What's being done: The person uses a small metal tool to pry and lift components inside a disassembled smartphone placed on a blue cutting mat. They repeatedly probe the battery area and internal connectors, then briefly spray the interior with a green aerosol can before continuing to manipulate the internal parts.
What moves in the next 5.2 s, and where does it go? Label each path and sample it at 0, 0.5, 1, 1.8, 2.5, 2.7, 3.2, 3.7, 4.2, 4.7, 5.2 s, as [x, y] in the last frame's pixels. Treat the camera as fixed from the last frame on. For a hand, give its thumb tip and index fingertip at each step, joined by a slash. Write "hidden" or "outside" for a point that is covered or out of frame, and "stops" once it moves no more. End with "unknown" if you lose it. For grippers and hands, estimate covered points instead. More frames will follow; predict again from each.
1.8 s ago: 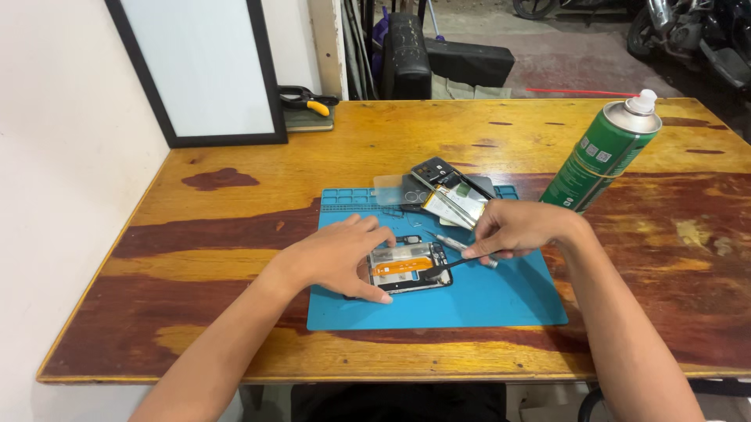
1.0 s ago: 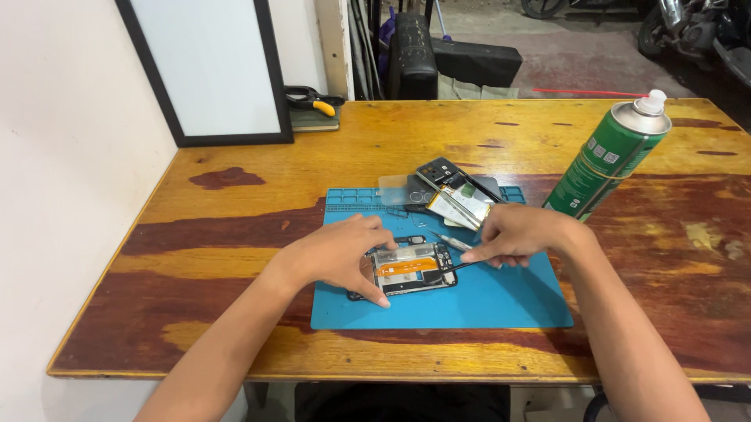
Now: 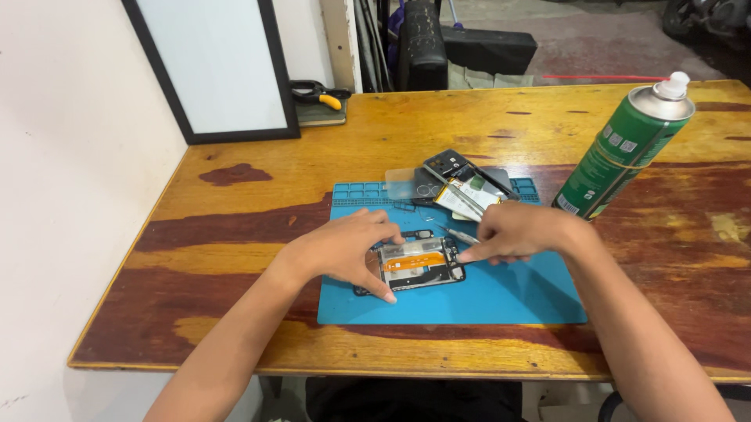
small black cleaning brush: [460, 261] [440, 268] [444, 267] [436, 270] [443, 267] [459, 261] [459, 262] [422, 276] [448, 269] [422, 276] [436, 268]
right hand: [458, 263]/[499, 264] [445, 264]/[484, 266] [450, 263]/[489, 264] [441, 266]/[480, 268] [450, 263]/[487, 264] [463, 260]/[507, 261] [459, 260]/[504, 261] [416, 273]/[448, 277] [453, 265]/[494, 264] [418, 270]/[453, 272] [439, 266]/[480, 262]

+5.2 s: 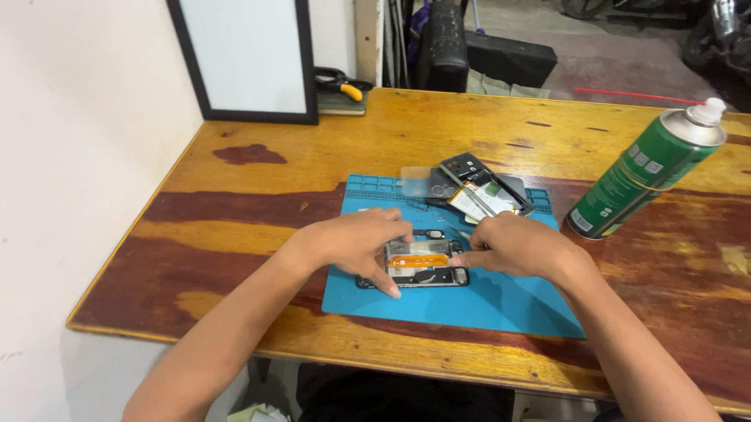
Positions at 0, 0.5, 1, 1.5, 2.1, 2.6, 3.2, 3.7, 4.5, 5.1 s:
small black cleaning brush: [451, 268] [450, 264] [465, 267] [427, 274] [460, 269] [466, 255] [469, 265] [469, 270] [430, 273] [470, 268]
right hand: [454, 266]/[495, 268] [451, 259]/[485, 267] [469, 264]/[508, 271] [428, 271]/[455, 280] [464, 268]/[503, 284] [474, 249]/[509, 276] [480, 264]/[511, 281] [478, 270]/[502, 281] [441, 277]/[450, 277] [475, 269]/[485, 255]

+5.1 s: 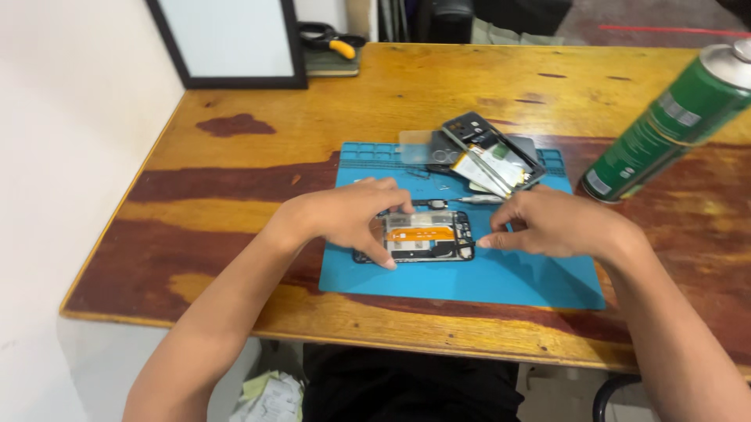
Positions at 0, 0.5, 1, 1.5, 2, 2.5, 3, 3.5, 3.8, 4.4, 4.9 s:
small black cleaning brush: [473, 244] [452, 246] [442, 243] [474, 241] [466, 239] [423, 249] [478, 244] [450, 248] [438, 248] [477, 246] [449, 249]
right hand: [477, 245]/[489, 229] [458, 254]/[472, 246] [450, 239]/[480, 249] [479, 239]/[522, 244] [467, 237]/[505, 242] [423, 248]/[455, 243] [484, 245]/[531, 247] [451, 248]/[494, 252] [435, 249]/[468, 252] [484, 246]/[535, 252] [451, 249]/[488, 254]

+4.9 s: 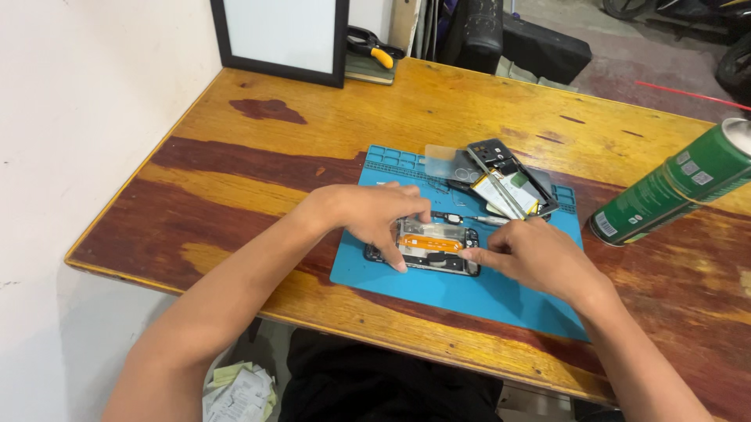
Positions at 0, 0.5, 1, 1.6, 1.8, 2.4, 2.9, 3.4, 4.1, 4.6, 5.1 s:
small black cleaning brush: [462, 258] [436, 255] [467, 258] [433, 258] [482, 258] [432, 256] [485, 257] [431, 254] [463, 254] [434, 256] [489, 257]
right hand: [466, 257]/[499, 268] [441, 256]/[459, 258] [470, 259]/[503, 266] [436, 259]/[458, 262] [483, 264]/[520, 271] [431, 255]/[449, 248] [492, 261]/[532, 266] [431, 253]/[456, 255] [464, 256]/[503, 267] [434, 257]/[461, 267] [495, 261]/[538, 268]

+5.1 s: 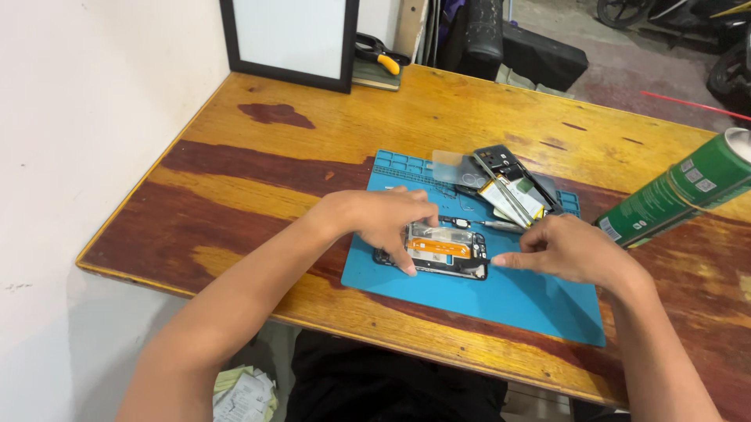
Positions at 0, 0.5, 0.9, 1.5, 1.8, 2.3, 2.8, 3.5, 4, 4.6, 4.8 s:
small black cleaning brush: [490, 261] [432, 255] [502, 199] [494, 208] [489, 213] [484, 224] stops
silver precision knife: [507, 226] [507, 226] [507, 226] [507, 226] [511, 228] [500, 264] [498, 267] [486, 270] [492, 271] [491, 270] [483, 269]
right hand: [497, 266]/[538, 273] [433, 257]/[450, 250] [513, 209]/[521, 200] [501, 238]/[499, 223] [499, 232]/[498, 222] [484, 276]/[458, 258] [482, 279]/[457, 263] [473, 282]/[449, 266] [476, 282]/[450, 266] [475, 282]/[450, 266] [471, 279]/[450, 265]

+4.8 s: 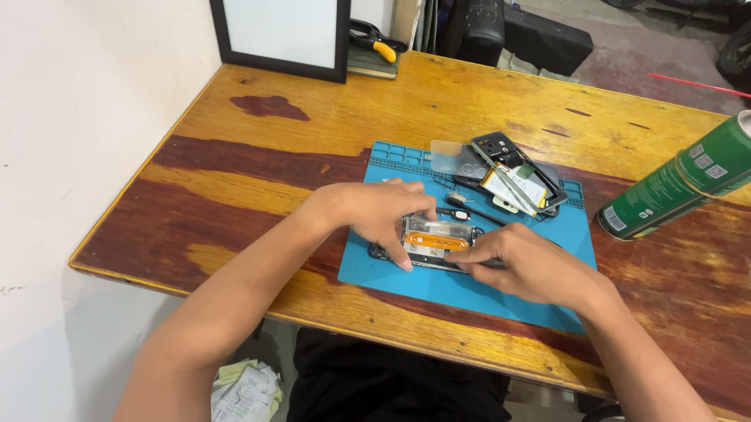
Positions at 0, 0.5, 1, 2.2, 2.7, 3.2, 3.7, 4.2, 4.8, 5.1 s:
silver precision knife: [485, 263] [492, 262] [488, 261] [488, 262] [500, 263] [495, 262] stops

